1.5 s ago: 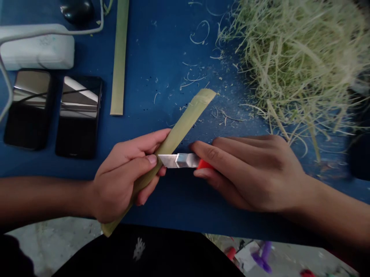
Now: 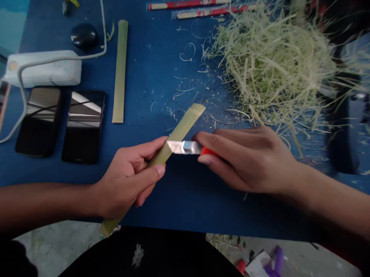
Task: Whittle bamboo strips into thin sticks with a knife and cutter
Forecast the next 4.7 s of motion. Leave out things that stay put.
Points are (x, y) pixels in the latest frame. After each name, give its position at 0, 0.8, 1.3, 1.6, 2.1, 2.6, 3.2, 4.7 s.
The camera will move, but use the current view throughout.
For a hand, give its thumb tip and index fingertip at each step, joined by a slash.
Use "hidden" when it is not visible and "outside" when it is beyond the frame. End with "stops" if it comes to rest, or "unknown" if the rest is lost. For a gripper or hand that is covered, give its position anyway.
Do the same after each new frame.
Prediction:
bamboo strip: (156, 166) (157, 166) (155, 165) (158, 164) (159, 166) (156, 166) (154, 159) (185, 91)
red utility knife: (207, 151) (239, 109) (237, 122) (231, 130) (292, 79) (242, 120) (280, 90) (190, 165)
left hand: (169, 164)/(171, 137) (172, 167)/(174, 136) (174, 168)/(176, 139) (179, 167)/(179, 138) (175, 169)/(181, 146) (176, 168)/(183, 148) (157, 137)/(144, 134) (160, 117)/(149, 158)
right hand: (202, 155)/(193, 142) (229, 114)/(227, 118) (223, 126)/(219, 119) (221, 134)/(213, 126) (288, 80)/(256, 93) (233, 119)/(228, 121) (246, 99)/(248, 95) (193, 173)/(172, 155)

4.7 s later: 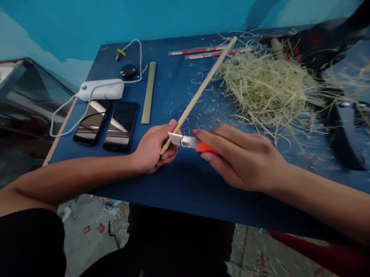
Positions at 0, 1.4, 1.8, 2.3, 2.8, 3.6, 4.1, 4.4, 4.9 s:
bamboo strip: (199, 94) (204, 94) (198, 105) (198, 107) (199, 109) (192, 112) (194, 114) stops
red utility knife: (203, 146) (209, 142) (218, 124) (213, 132) (215, 134) (222, 120) (219, 126) (231, 109) (231, 109)
left hand: (183, 110)/(172, 141) (193, 115)/(174, 146) (196, 115)/(174, 149) (199, 121)/(174, 148) (196, 120)/(174, 147) (192, 121)/(171, 146) (189, 122)/(168, 149) (192, 122)/(168, 150) (189, 119)/(167, 149)
right hand: (206, 155)/(189, 138) (214, 148)/(189, 138) (223, 133)/(207, 111) (219, 138)/(200, 116) (221, 142)/(198, 122) (228, 124)/(208, 106) (228, 126)/(206, 108) (243, 105)/(225, 87) (240, 107)/(221, 90)

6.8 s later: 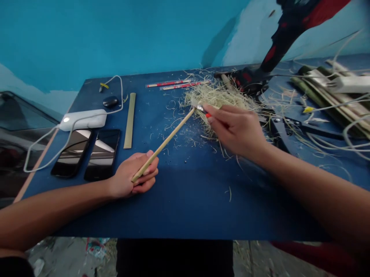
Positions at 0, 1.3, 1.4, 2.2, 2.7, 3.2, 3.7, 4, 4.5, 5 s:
bamboo strip: (165, 143) (169, 136) (167, 135) (163, 136) (164, 137) (168, 140) (168, 141) (168, 141) (168, 140) (166, 139)
red utility knife: (209, 115) (181, 159) (182, 154) (194, 134) (188, 144) (186, 151) (196, 135) (190, 145) (184, 151) (189, 139)
left hand: (156, 147)/(144, 174) (159, 146)/(149, 171) (158, 145)/(148, 170) (160, 146)/(151, 170) (164, 150)/(158, 169) (165, 153)/(153, 176) (162, 153)/(150, 177) (161, 152)/(149, 177) stops
right hand: (209, 121)/(194, 108) (188, 164)/(165, 152) (190, 160)/(168, 148) (197, 139)/(180, 125) (193, 148)/(175, 138) (193, 152)/(173, 141) (200, 137)/(182, 123) (196, 144)/(176, 131) (192, 153)/(171, 139) (196, 144)/(178, 130)

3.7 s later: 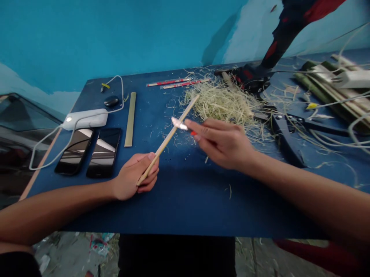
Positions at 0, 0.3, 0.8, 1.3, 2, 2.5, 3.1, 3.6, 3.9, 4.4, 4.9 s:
red utility knife: (195, 133) (190, 143) (184, 149) (189, 137) (188, 152) (189, 149) (198, 129) (196, 131) (208, 115) (206, 112) (207, 107)
left hand: (162, 150)/(150, 175) (161, 149)/(149, 174) (159, 147)/(148, 172) (160, 147)/(148, 172) (168, 153)/(157, 177) (167, 156)/(160, 174) (167, 152)/(157, 172) (166, 152)/(155, 172) (165, 152)/(154, 172) (159, 147)/(152, 165) (157, 145)/(149, 166)
right hand: (200, 135)/(182, 121) (195, 142)/(176, 129) (192, 151)/(171, 137) (196, 142)/(178, 128) (195, 153)/(174, 143) (195, 151)/(175, 142) (201, 134)/(183, 120) (200, 133)/(183, 120) (208, 119)/(194, 106) (209, 113)/(198, 103) (212, 111)/(200, 99)

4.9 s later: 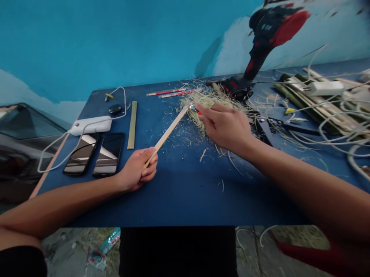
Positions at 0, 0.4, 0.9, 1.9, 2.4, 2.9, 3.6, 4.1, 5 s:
bamboo strip: (166, 136) (165, 135) (173, 141) (176, 146) (176, 148) (166, 137) (142, 145) (132, 156) (167, 144)
red utility knife: (200, 113) (206, 106) (227, 103) (234, 100) (223, 109) (221, 112) (193, 150) (195, 141) (185, 150)
left hand: (158, 146)/(151, 163) (159, 148)/(148, 168) (165, 154)/(150, 175) (171, 158)/(156, 176) (171, 157)/(156, 177) (163, 148)/(159, 165) (170, 161)/(160, 156) (169, 158)/(172, 147) (164, 153)/(163, 167)
right hand: (204, 116)/(194, 106) (208, 111)/(201, 103) (212, 107)/(210, 99) (207, 111)/(210, 93) (208, 114)/(210, 103) (202, 117)/(209, 115) (176, 173)/(175, 154) (180, 148)/(182, 148) (179, 153)/(183, 150)

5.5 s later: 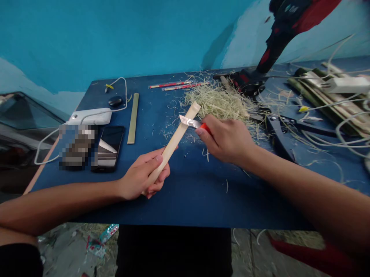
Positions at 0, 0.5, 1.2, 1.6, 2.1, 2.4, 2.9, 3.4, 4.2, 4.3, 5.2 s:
bamboo strip: (172, 145) (170, 142) (171, 137) (174, 139) (171, 142) (171, 141) (173, 142) (174, 144) (173, 142) (174, 142) (172, 147)
red utility knife: (204, 128) (192, 140) (191, 149) (201, 137) (185, 163) (195, 145) (197, 144) (195, 150) (203, 138) (202, 136) (188, 155)
left hand: (169, 153)/(178, 150) (166, 149)/(176, 143) (169, 153)/(170, 141) (172, 159)/(171, 140) (161, 159)/(172, 141) (163, 158)/(170, 141) (165, 159)/(169, 143) (168, 161)/(173, 144) (173, 163)/(170, 145) (172, 163)/(170, 144) (174, 159)/(169, 173)
right hand: (193, 132)/(201, 135) (185, 143)/(193, 142) (182, 152)/(189, 149) (189, 140)/(196, 141) (174, 165)/(185, 161) (182, 147)/(194, 149) (183, 146)/(196, 149) (182, 148)/(196, 152) (192, 133)/(204, 142) (190, 133)/(203, 142) (176, 154)/(188, 154)

